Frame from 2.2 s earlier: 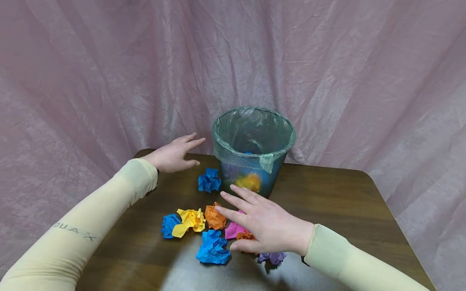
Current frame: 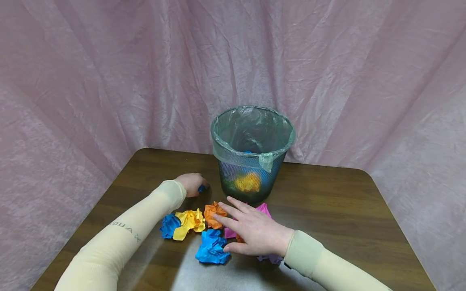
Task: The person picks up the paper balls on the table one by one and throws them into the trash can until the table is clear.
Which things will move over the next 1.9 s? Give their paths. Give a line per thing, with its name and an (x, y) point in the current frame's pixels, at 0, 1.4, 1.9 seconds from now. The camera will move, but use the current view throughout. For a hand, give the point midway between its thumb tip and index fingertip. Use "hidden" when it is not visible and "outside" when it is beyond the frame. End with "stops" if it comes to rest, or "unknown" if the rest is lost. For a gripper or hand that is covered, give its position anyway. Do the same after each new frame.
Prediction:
blue paper ball: (202, 189) (189, 178) (179, 167)
left hand: (202, 191) (191, 180) (183, 168)
right hand: (216, 232) (212, 227) (205, 221)

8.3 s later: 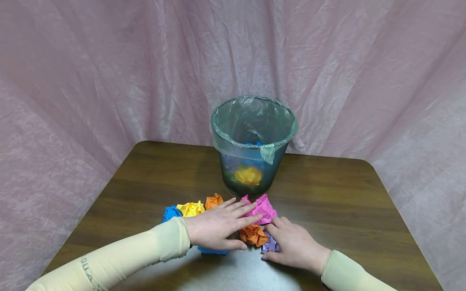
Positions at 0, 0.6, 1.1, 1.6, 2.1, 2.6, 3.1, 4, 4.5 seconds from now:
purple paper ball: (270, 242) (281, 240) (286, 236) (298, 230) (303, 221) (311, 214) (325, 192) (328, 144) (312, 126)
left hand: (252, 231) (256, 234) (258, 234) (262, 235) (268, 237) (273, 236) (283, 233) (290, 214) (276, 182)
right hand: (261, 242) (277, 240) (281, 236) (289, 232) (296, 218) (302, 218) (315, 196) (319, 150) (301, 130)

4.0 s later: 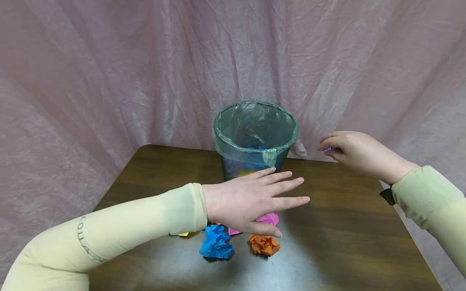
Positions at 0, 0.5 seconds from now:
purple paper ball: (329, 149) (313, 131)
left hand: (292, 217) (278, 185)
right hand: (319, 154) (302, 135)

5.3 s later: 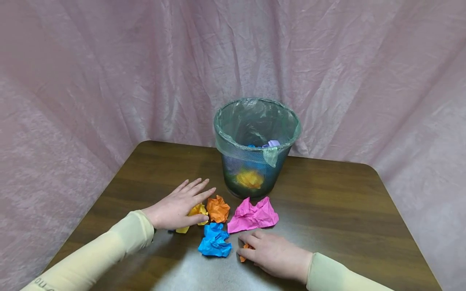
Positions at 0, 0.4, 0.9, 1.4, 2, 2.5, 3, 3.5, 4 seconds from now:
orange paper ball: (245, 252) (244, 256) (245, 256) (246, 256) (262, 241) (290, 215) (308, 195) (318, 176) (327, 157)
left hand: (210, 203) (211, 203) (215, 206) (218, 209) (228, 215) (244, 226) (255, 230) (261, 227) (262, 219)
right hand: (241, 257) (243, 255) (244, 253) (244, 252) (259, 241) (287, 216) (309, 196) (318, 178) (325, 158)

